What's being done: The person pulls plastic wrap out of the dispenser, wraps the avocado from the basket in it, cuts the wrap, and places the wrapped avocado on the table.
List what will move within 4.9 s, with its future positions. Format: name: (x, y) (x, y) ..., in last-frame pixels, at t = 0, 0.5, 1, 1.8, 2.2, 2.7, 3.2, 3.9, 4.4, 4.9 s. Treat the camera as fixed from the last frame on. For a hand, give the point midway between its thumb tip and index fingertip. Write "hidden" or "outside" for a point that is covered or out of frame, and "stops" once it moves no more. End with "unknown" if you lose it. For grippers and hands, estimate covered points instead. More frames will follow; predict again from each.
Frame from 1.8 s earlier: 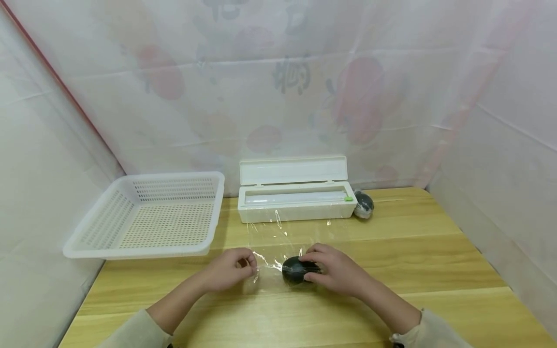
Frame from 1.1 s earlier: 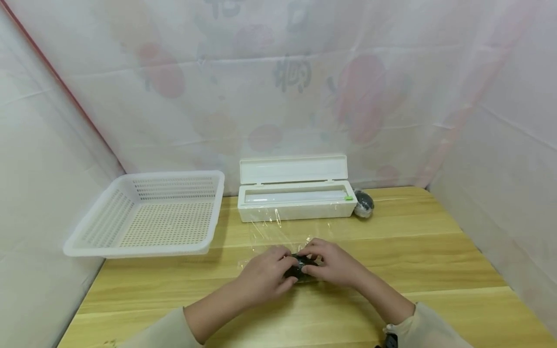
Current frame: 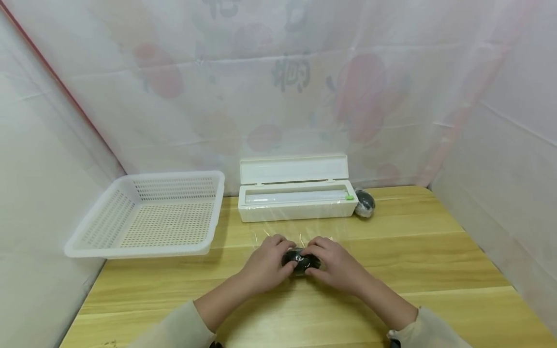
dark green avocado: (300, 261) (302, 257) (301, 252) (302, 242) (301, 239) (300, 237) (299, 235) (299, 230) stops
clear plastic wrap sheet: (295, 237) (294, 235) (296, 233) (298, 230) (299, 228) (299, 227) (299, 227) (298, 224) stops
left hand: (305, 257) (308, 260) (306, 253) (304, 243) (304, 239) (301, 232) (298, 232) (304, 231) (303, 226) (292, 220)
right hand: (312, 265) (312, 256) (314, 252) (313, 243) (314, 240) (308, 239) (308, 236) (311, 231) stops

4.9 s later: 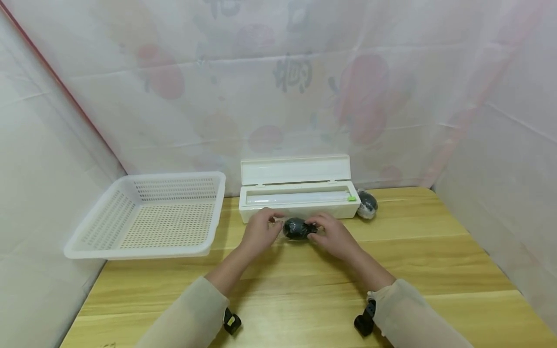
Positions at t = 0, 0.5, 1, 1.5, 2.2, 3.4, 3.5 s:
left hand: (294, 222) (311, 229) stops
right hand: (315, 231) (316, 232) (326, 230) (325, 229) (326, 229) (317, 226) (317, 226)

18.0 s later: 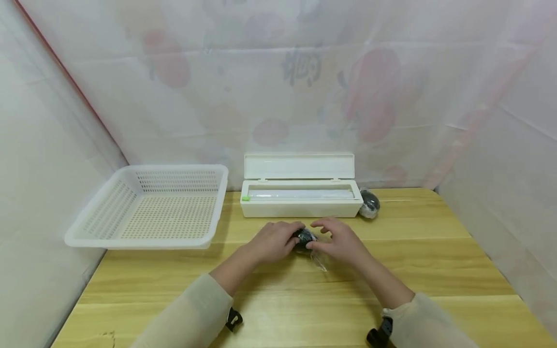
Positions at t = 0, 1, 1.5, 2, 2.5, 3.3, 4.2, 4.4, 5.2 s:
clear plastic wrap sheet: (310, 246) (306, 242) (308, 241) (312, 243) (313, 246) (302, 247) (299, 241) stops
left hand: (311, 234) (300, 228) (293, 231) (312, 228) (315, 230) (305, 237) (309, 234) (311, 233) (313, 232)
right hand: (319, 237) (317, 234) (320, 234) (324, 236) (328, 249) (317, 256) (313, 244) (315, 244) (321, 222)

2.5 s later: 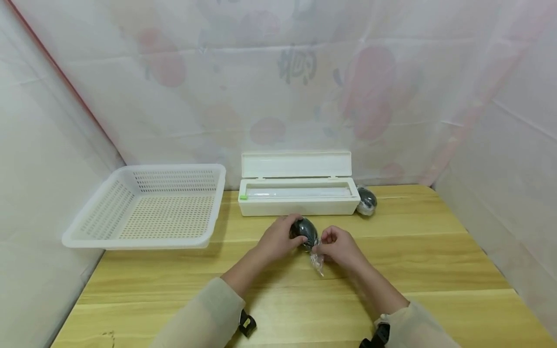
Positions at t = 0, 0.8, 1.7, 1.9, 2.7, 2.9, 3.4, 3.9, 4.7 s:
clear plastic wrap sheet: (311, 244) (300, 245) (297, 238) (297, 238) (300, 236) (301, 235) (303, 231) (304, 229) (306, 236)
left hand: (312, 228) (303, 235) (307, 232) (308, 231) (311, 229) (306, 228) (302, 232) (304, 226) (312, 237)
right hand: (326, 246) (315, 253) (311, 241) (313, 242) (319, 220) (319, 223) (318, 227) (314, 224) (319, 228)

